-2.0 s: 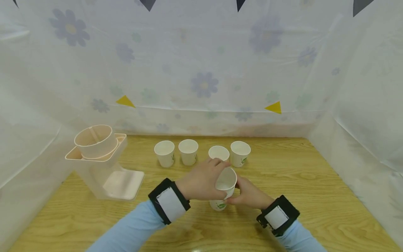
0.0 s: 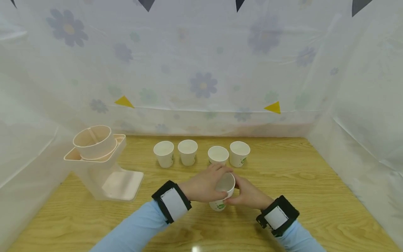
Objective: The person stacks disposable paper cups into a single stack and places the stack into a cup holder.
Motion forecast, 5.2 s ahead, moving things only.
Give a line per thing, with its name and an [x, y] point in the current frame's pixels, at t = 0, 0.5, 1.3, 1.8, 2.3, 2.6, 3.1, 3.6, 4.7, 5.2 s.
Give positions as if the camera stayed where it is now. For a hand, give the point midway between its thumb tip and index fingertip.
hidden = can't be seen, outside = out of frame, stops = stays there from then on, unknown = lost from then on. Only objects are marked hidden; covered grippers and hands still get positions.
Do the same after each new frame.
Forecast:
white paper cup with green logo: [164, 153] [164, 153] [167, 153] [166, 157] [168, 163] [169, 166] [178, 172] [186, 179] [191, 179] [194, 167]
left hand: [232, 183] [193, 148] [169, 147] [166, 149] [169, 154] [171, 156] [179, 164] [189, 172] [193, 172] [196, 160]

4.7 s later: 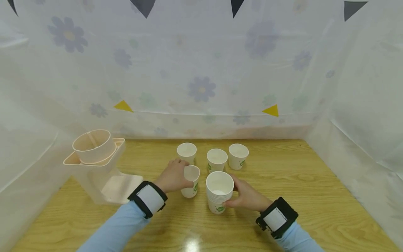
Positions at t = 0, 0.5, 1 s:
white paper cup with green logo: [190, 181] [193, 169] [199, 157]
left hand: [192, 174] [195, 162] [201, 150]

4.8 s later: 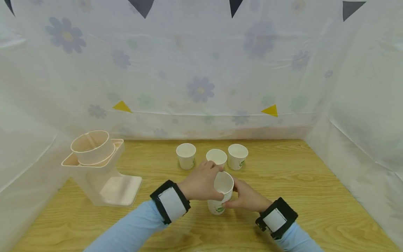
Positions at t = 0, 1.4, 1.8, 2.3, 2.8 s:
left hand: [225, 184] [227, 184] [227, 184] [227, 183] [214, 166]

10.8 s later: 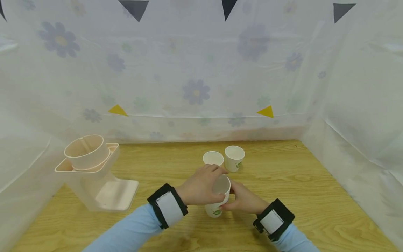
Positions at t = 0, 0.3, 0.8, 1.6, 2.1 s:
left hand: [228, 185] [227, 185] [226, 186] [221, 165] [216, 158]

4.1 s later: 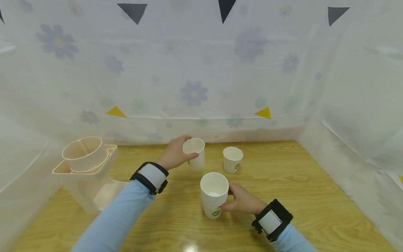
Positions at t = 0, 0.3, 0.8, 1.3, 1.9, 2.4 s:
white paper cup with green logo: [195, 153] [199, 152] [210, 154] [213, 165] [214, 174] [215, 180]
left hand: [196, 146] [201, 143] [213, 147] [217, 158] [217, 166] [218, 175]

